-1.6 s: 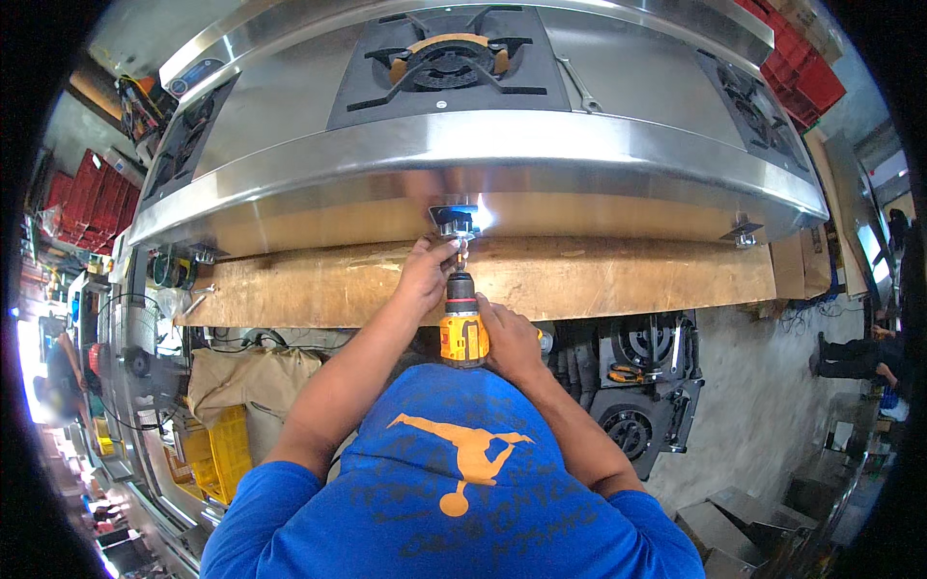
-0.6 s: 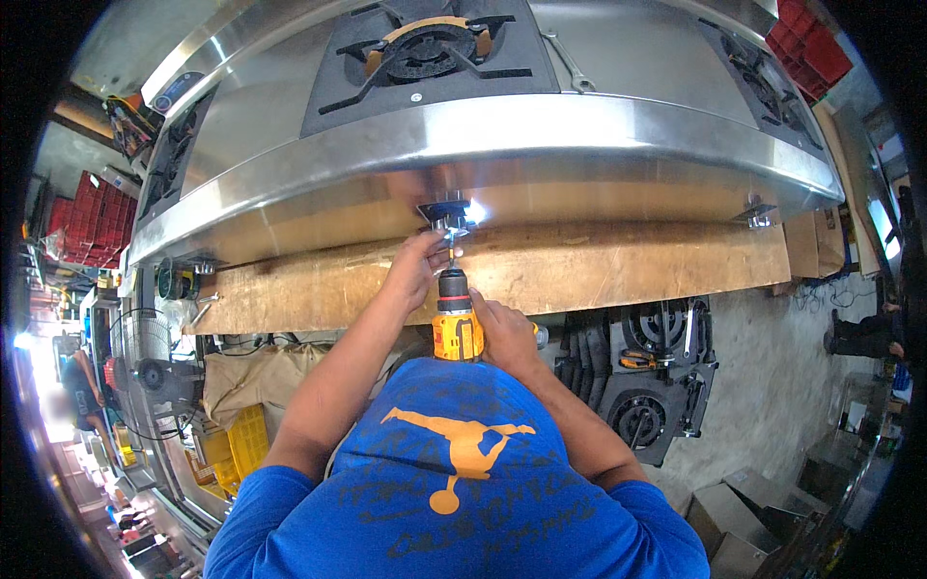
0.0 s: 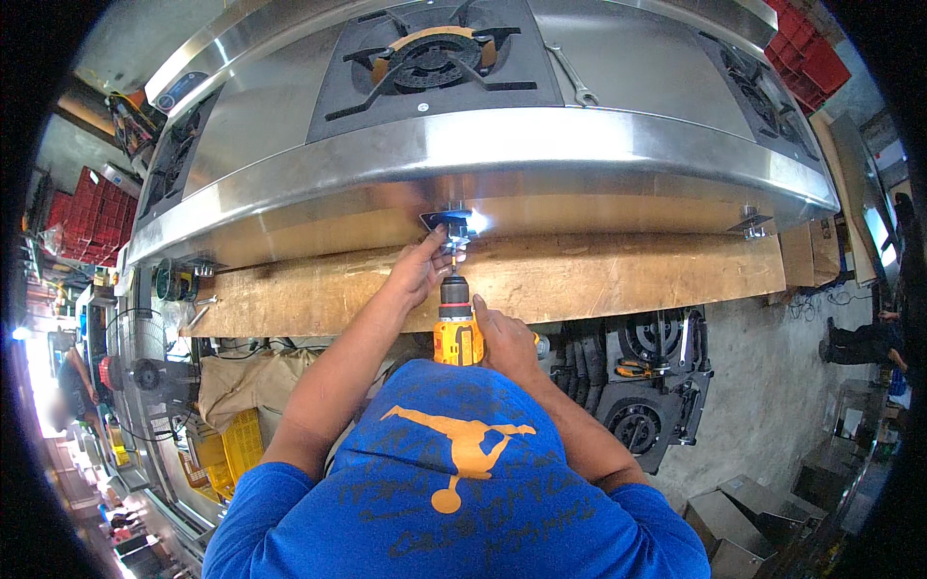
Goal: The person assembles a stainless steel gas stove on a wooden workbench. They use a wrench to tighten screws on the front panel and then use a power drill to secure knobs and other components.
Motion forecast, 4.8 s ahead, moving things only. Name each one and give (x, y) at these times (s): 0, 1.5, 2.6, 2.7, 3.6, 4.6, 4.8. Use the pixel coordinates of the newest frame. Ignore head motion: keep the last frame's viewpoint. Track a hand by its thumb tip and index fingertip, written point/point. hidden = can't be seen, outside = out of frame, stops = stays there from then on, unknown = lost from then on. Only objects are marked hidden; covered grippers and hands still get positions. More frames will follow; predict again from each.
yellow and black cordless drill: (456, 331) (411, 359) (346, 317) (335, 317) (339, 324) stops
small metal screw: hidden hidden hidden hidden (219, 329) (194, 337) (185, 350)
left hand: (440, 228)/(453, 234) (204, 329)/(202, 324) (203, 318)/(205, 317) (212, 322)/(212, 319) (220, 332)/(225, 329) (195, 341)/(203, 338) (185, 353)/(193, 346)
right hand: (477, 339)/(478, 294) (367, 393)/(380, 347) (320, 345)/(317, 303) (313, 344)/(302, 302) (218, 337)/(214, 331) (197, 347)/(190, 348) (189, 357)/(181, 359)

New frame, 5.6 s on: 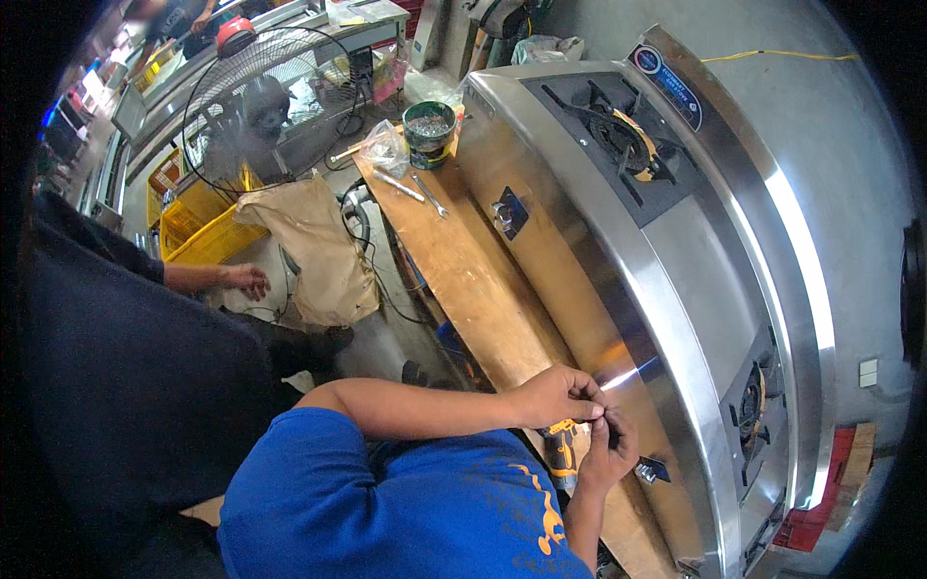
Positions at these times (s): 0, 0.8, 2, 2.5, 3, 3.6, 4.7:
yellow and black cordless drill: (559, 427) (559, 427) (557, 430) (551, 427) (542, 544) outside outside
small metal screw: (604, 413) (602, 511) hidden hidden (560, 487) (680, 575) outside
left hand: (597, 413)/(599, 410) (602, 509)/(604, 503) (464, 472)/(465, 468) (435, 386)/(434, 382) (556, 481)/(560, 475) (683, 571)/(683, 571) outside
right hand: (598, 421)/(603, 417) (601, 520)/(605, 521) (543, 483)/(576, 457) (532, 474)/(569, 450) (523, 572)/(554, 546) outside outside

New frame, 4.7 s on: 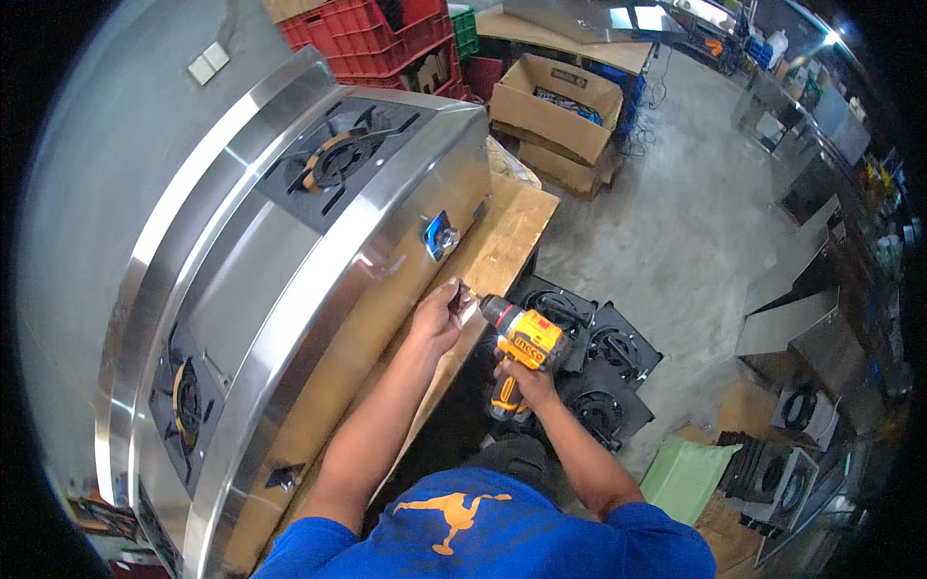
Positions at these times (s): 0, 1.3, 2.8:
yellow and black cordless drill: (526, 333) (515, 275) (480, 377)
small metal screw: (463, 288) (458, 235) hidden
left hand: (451, 279)/(459, 280) (380, 180)/(369, 159) (364, 438)/(357, 427)
right hand: (503, 365)/(501, 347) (500, 299)/(498, 288) (493, 390)/(479, 364)

